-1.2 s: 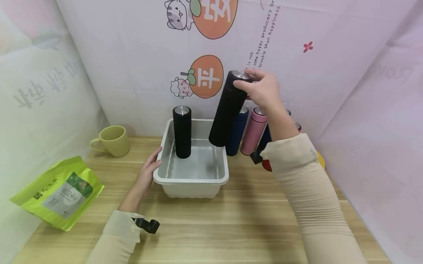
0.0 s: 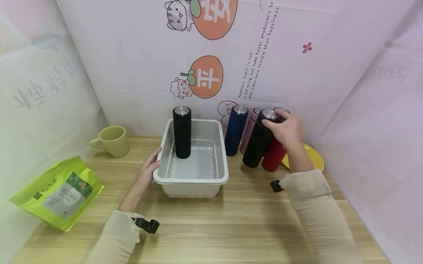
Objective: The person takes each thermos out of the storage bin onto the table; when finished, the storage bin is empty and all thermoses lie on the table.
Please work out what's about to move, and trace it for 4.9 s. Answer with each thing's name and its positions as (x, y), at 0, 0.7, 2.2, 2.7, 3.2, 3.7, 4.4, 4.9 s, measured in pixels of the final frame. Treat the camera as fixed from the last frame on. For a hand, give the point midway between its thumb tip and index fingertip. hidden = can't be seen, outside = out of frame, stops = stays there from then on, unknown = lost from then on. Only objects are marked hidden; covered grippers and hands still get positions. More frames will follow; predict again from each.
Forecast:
black thermos: (182, 132) (182, 132) (182, 132) (182, 132) (183, 133) (185, 131) (198, 110) (224, 102)
right hand: (273, 114) (271, 124) (210, 100) (191, 109) (185, 111) (187, 108) (204, 80) (233, 68)

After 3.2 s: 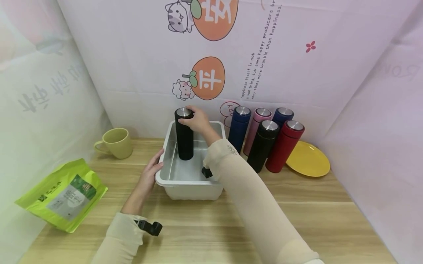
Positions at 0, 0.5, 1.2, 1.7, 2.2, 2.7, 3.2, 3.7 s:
black thermos: (185, 134) (187, 132) (199, 111) (224, 104) (243, 113) (244, 131) (242, 142) hidden
right hand: (187, 113) (189, 109) (205, 82) (234, 69) (255, 82) (255, 105) (253, 119) unknown

